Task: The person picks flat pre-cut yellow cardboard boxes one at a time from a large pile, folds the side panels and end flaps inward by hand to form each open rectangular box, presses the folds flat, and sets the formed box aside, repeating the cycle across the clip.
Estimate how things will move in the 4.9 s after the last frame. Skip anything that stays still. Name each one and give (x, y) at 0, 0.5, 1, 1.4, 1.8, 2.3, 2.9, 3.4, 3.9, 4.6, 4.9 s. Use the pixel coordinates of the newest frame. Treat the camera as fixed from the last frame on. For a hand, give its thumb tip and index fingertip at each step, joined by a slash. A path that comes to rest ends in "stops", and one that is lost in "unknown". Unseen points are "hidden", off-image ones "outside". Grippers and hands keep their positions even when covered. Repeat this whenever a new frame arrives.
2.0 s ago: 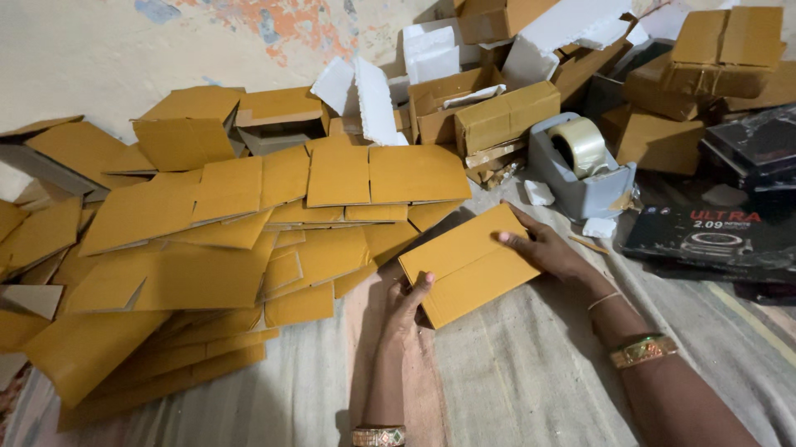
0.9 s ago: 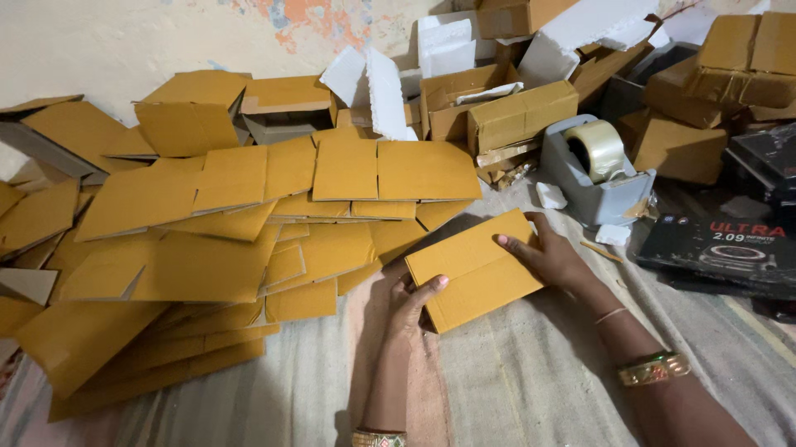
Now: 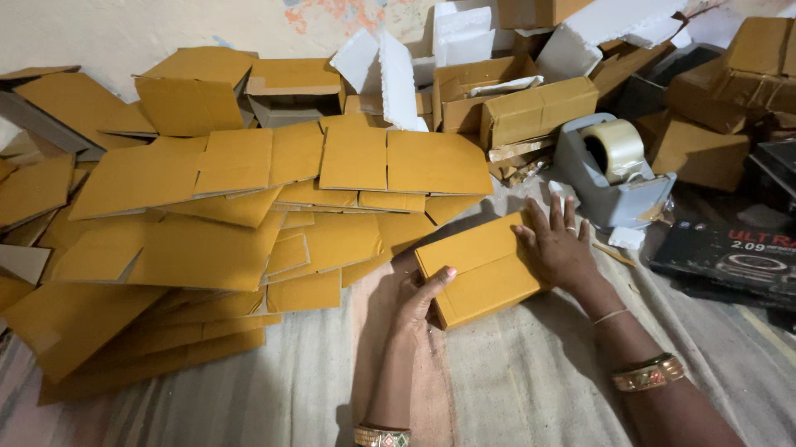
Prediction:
left hand: (451, 274)/(446, 266) (449, 268)/(443, 261) (449, 267)/(445, 263) (450, 267)/(445, 267) (449, 268)/(445, 266) (449, 267)/(445, 269) (447, 266)/(447, 267) (454, 277)/(449, 260) (540, 310)/(495, 216) (519, 304)/(453, 223) (470, 263)/(412, 239)
right hand: (515, 233)/(525, 194) (470, 266)/(461, 229) (468, 267)/(463, 228) (482, 249)/(476, 213) (464, 273)/(459, 233) (492, 252)/(492, 215) (458, 275)/(447, 237) (535, 216)/(531, 201) (538, 210)/(523, 211) stops

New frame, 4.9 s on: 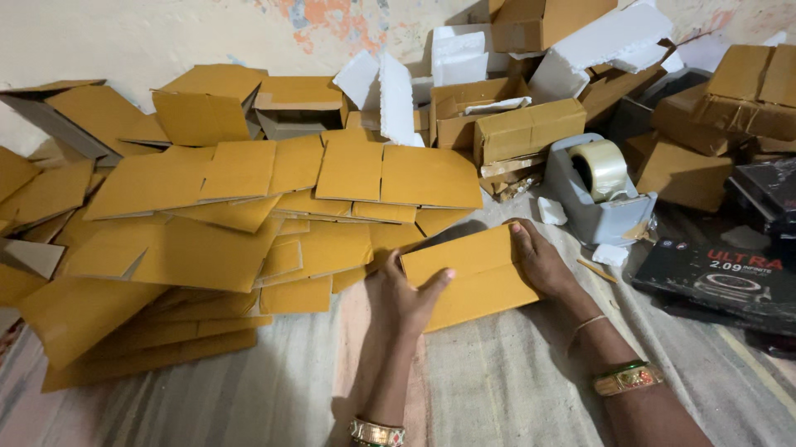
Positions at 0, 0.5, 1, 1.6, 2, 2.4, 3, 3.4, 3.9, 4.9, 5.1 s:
left hand: (453, 273)/(401, 249) (436, 277)/(436, 274) (437, 278)/(436, 273) (438, 277)/(435, 277) (437, 276)/(435, 271) (437, 279)/(434, 276) (437, 280)/(434, 266) (426, 278)/(424, 270) (426, 272)/(426, 269) (423, 265)/(425, 277) (429, 271)/(426, 277)
right hand: (516, 227)/(507, 226) (484, 247)/(490, 214) (499, 239)/(507, 210) (471, 258)/(464, 227) (462, 260)/(462, 227) (463, 262)/(454, 230) (503, 229)/(504, 232) (501, 229)/(508, 231) (501, 242)/(501, 220) (494, 247)/(501, 227) (493, 245)/(505, 234)

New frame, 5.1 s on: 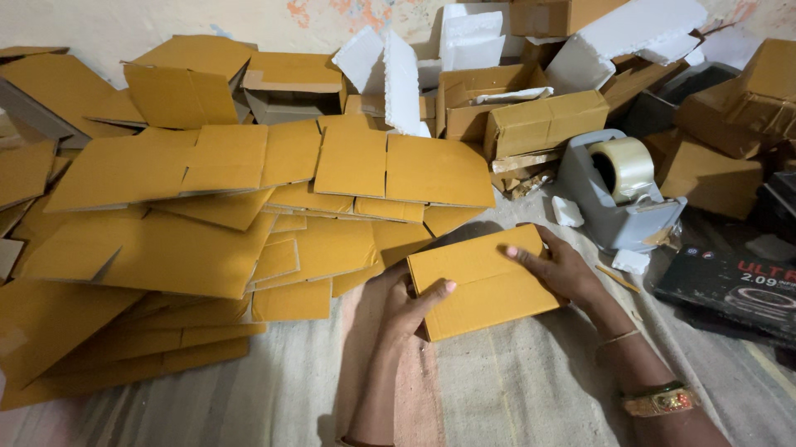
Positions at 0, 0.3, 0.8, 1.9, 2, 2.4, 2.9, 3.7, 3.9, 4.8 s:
yellow cardboard box: (485, 282) (484, 282) (483, 281) (502, 279) (481, 268) hidden hidden hidden hidden hidden
small white foam piece: (631, 262) (631, 262) (631, 262) (631, 262) (631, 262) (631, 262) (631, 262) (631, 262) (620, 245) (521, 257)
left hand: (441, 278)/(434, 281) (439, 272)/(436, 281) (433, 274)/(434, 278) (462, 309)/(439, 262) (432, 294)/(410, 264) (202, 375)/(230, 257) (380, 276)/(378, 264) (421, 288)/(420, 286) (420, 289)/(418, 287) (406, 279)/(406, 277)
right hand: (512, 251)/(520, 237) (508, 260)/(518, 229) (516, 241)/(521, 224) (600, 223)/(549, 235) (626, 212)/(568, 237) (595, 208)/(572, 215) (526, 248)/(528, 238) (552, 245)/(554, 231) (615, 249)/(613, 236) (544, 246)/(554, 229)

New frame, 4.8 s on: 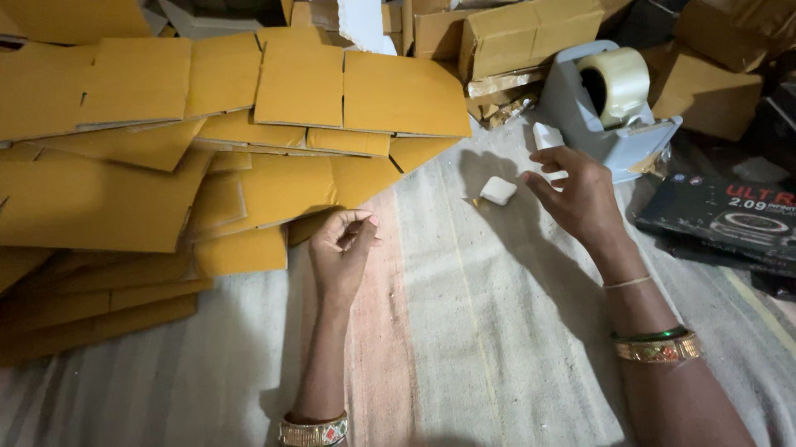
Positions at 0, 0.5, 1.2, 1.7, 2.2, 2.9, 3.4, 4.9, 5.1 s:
yellow cardboard box: (361, 91) (357, 90) (462, 221) (490, 205) (508, 221) (503, 231) (493, 242) (484, 255) (487, 253)
left hand: (371, 221)/(371, 218) (371, 220)/(370, 217) (374, 241)/(334, 199) (382, 227)/(373, 210) (431, 260)/(402, 197) (427, 290)/(372, 203) (439, 282)/(439, 259) (402, 234)/(394, 221) (408, 232)/(396, 225)
right hand: (525, 177)/(536, 156) (409, 139)/(413, 100) (546, 183)/(538, 167) (669, 140)/(599, 127) (629, 139)/(598, 125) (603, 143)/(570, 124) (522, 204)/(529, 151) (542, 231)/(526, 207) (542, 231)/(523, 206)

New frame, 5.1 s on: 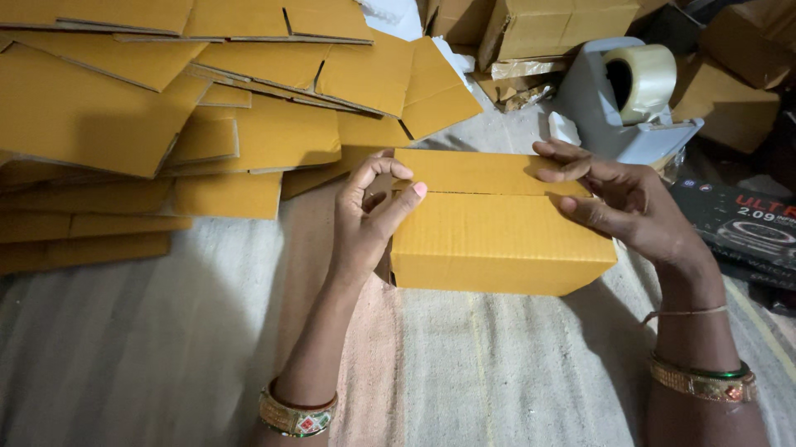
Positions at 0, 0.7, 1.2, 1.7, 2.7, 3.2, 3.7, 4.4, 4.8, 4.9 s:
left hand: (418, 189)/(406, 180) (415, 194)/(417, 176) (428, 195)/(423, 167) (420, 192)/(423, 165) (419, 189)/(423, 169) (417, 188)/(425, 174) (422, 190)/(427, 172) (527, 193)/(459, 134) (507, 197)/(428, 138) (568, 241)/(495, 158)
right hand: (563, 203)/(545, 177) (555, 203)/(544, 183) (445, 248)/(440, 191) (517, 214)/(522, 169) (457, 250)/(439, 200) (503, 220)/(505, 167) (523, 205)/(507, 158) (533, 210)/(527, 163) stops

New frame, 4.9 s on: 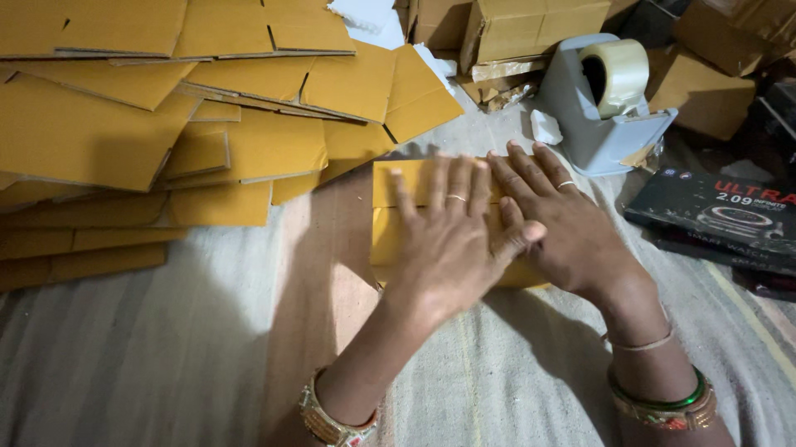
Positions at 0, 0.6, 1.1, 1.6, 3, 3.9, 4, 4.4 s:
yellow cardboard box: (474, 223) (476, 222) (472, 220) (476, 187) (462, 209) (462, 219) (459, 218) (453, 215)
left hand: (534, 231)/(468, 156) (457, 192)/(411, 143) (420, 187)/(395, 175) (406, 181)/(405, 164) (402, 204)/(390, 176) (404, 197)/(394, 183) (404, 197)/(380, 173) (400, 208)/(385, 193)
right hand: (505, 206)/(498, 156) (473, 219)/(468, 164) (525, 186)/(552, 146) (544, 167)/(542, 125) (524, 224)/(520, 187) (507, 198)/(516, 192) (503, 189)/(513, 176) (492, 181)/(535, 180)

